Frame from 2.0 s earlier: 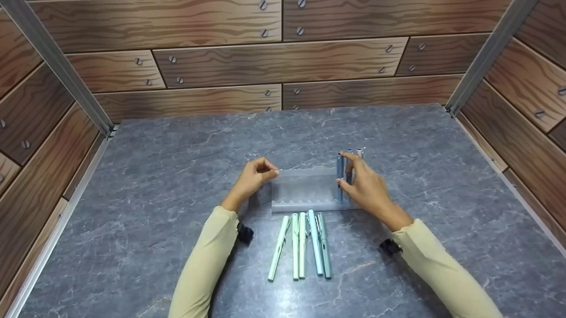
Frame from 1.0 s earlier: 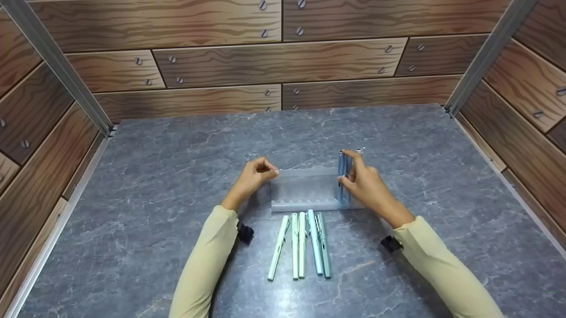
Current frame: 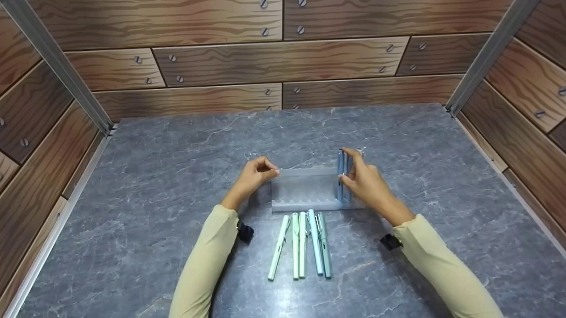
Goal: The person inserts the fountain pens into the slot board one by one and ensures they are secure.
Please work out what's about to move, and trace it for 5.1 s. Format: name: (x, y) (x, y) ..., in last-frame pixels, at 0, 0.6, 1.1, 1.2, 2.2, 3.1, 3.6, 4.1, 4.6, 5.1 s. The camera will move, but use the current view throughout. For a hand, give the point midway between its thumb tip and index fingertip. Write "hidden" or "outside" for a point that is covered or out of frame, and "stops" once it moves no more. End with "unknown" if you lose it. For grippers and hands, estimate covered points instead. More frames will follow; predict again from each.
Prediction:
dark green fountain pen: (324, 245) (324, 245) (324, 245) (324, 245) (324, 246) (325, 245) (328, 245) (330, 246) (331, 247) (336, 243)
right hand: (347, 167) (348, 170) (339, 190) (337, 194) (326, 228) (324, 227) (325, 227) (327, 229) stops

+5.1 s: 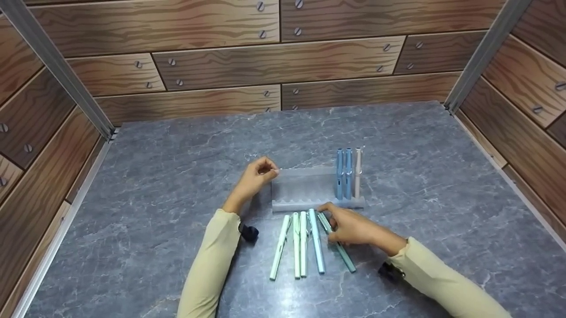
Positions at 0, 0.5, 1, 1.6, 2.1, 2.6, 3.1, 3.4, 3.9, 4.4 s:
dark green fountain pen: (337, 242) (340, 232) (340, 222) (339, 211) (339, 198) (338, 186) (334, 178) (332, 174) stops
right hand: (331, 227) (336, 216) (337, 204) (337, 193) (338, 182) (341, 170) (338, 164) stops

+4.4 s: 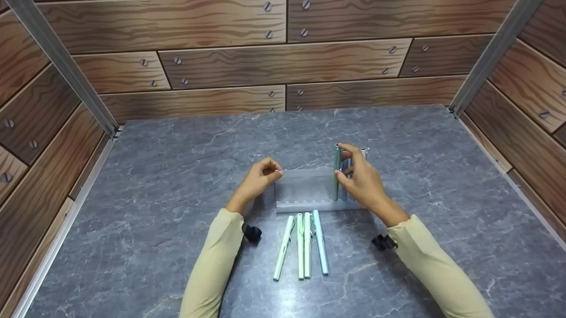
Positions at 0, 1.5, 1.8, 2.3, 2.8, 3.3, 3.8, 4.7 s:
right hand: (344, 163) (340, 170) (340, 170) (341, 171) (341, 170) (340, 168) (340, 167) (336, 178)

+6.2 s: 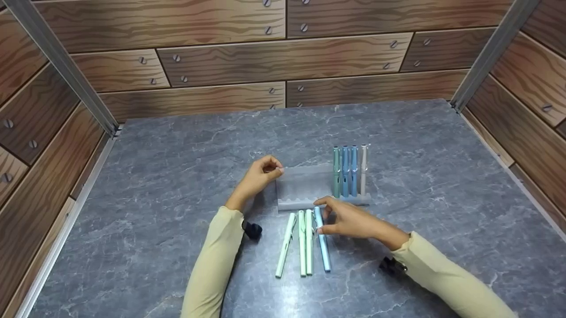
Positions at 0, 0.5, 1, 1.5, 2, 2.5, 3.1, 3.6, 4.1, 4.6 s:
light blue fountain pen: (322, 239) (323, 239) (322, 240) (325, 241) (327, 242) (328, 243) (330, 240) (332, 232) (333, 224) (335, 209)
right hand: (322, 221) (321, 223) (321, 224) (322, 225) (323, 225) (324, 226) (324, 224) (328, 216) (329, 209) (334, 194)

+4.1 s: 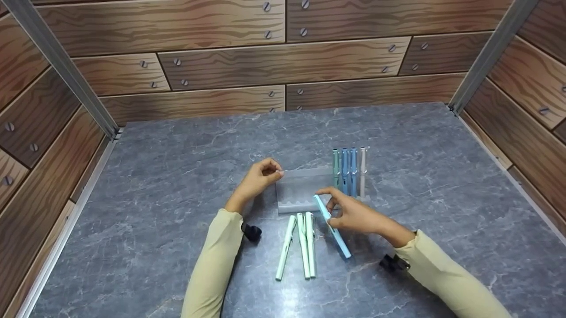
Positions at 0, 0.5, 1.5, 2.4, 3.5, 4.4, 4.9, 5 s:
light blue fountain pen: (333, 226) (335, 212) (335, 189) (333, 175) (330, 175) (329, 178) stops
right hand: (329, 211) (334, 196) (340, 175) (342, 164) (339, 166) (337, 171) stops

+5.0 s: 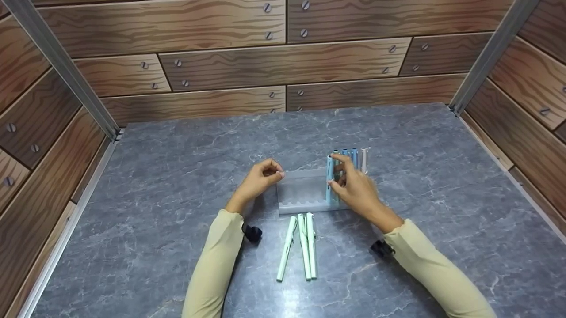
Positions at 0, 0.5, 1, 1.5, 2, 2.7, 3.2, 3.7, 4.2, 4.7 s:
right hand: (337, 173) (336, 171) (334, 168) (333, 167) (335, 167) (333, 172) (327, 184) (320, 201) (319, 213) (320, 221)

